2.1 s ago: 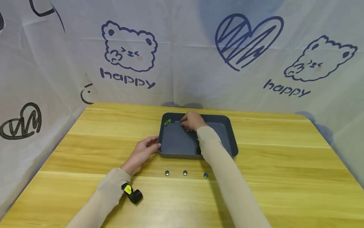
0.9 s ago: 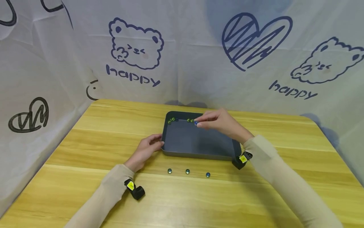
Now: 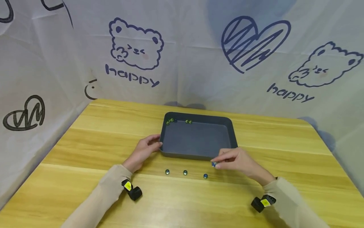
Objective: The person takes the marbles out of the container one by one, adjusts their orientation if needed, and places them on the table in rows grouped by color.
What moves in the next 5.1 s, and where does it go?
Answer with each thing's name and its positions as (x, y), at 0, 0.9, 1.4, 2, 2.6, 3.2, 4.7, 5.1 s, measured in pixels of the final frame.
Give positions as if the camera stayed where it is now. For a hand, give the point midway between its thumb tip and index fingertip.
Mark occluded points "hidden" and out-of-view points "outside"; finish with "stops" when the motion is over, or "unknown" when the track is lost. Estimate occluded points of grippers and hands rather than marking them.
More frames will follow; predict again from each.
blue glass marble: (214, 164) (223, 176) stops
right hand: (211, 161) (220, 172) (217, 174) (218, 175) (218, 175) (219, 173) (193, 118) (182, 112)

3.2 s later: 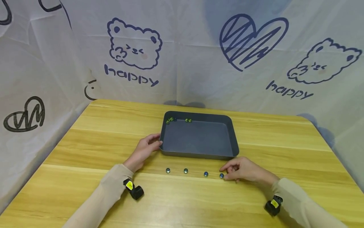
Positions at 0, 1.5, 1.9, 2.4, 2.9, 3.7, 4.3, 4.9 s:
blue glass marble: (175, 119) (175, 119) (175, 119) (175, 119) (175, 119) (174, 120) (176, 114) (194, 119)
right hand: (220, 171) (193, 116) (181, 111) (176, 114) (174, 119) (173, 121) (176, 114) (193, 120)

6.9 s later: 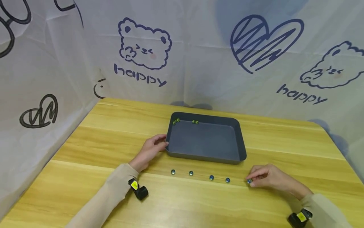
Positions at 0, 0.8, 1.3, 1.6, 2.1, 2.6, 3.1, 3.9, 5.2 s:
right hand: (243, 178) (242, 180) (242, 180) (242, 180) (242, 178) (244, 175) (247, 174) (239, 119) (196, 122)

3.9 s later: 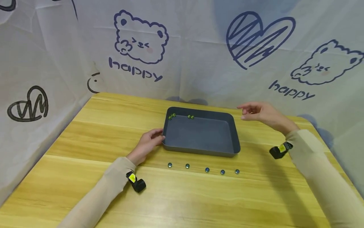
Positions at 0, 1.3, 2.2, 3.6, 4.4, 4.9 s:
yellow glass marble: (192, 117) (192, 117) (191, 115) (175, 143) (167, 187) (166, 190)
right hand: (234, 113) (192, 117) (189, 114) (175, 143) (166, 184) (166, 187)

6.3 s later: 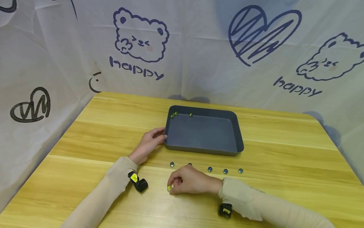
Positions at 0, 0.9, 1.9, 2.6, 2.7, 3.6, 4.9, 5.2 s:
right hand: (169, 187) (169, 186) (169, 185) (169, 185) (169, 184) (173, 168) (195, 116) (190, 115)

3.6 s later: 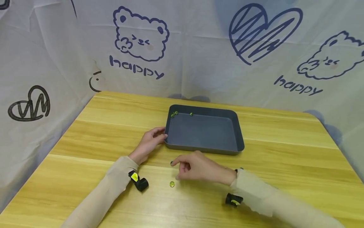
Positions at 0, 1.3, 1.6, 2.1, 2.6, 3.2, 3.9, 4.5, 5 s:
yellow glass marble: (191, 114) (191, 114) (191, 114) (191, 113) (192, 112) (193, 103) (190, 118) (195, 149) (193, 175)
right hand: (173, 167) (195, 115) (191, 115) (191, 115) (191, 113) (191, 105) (189, 120) (193, 148) (192, 171)

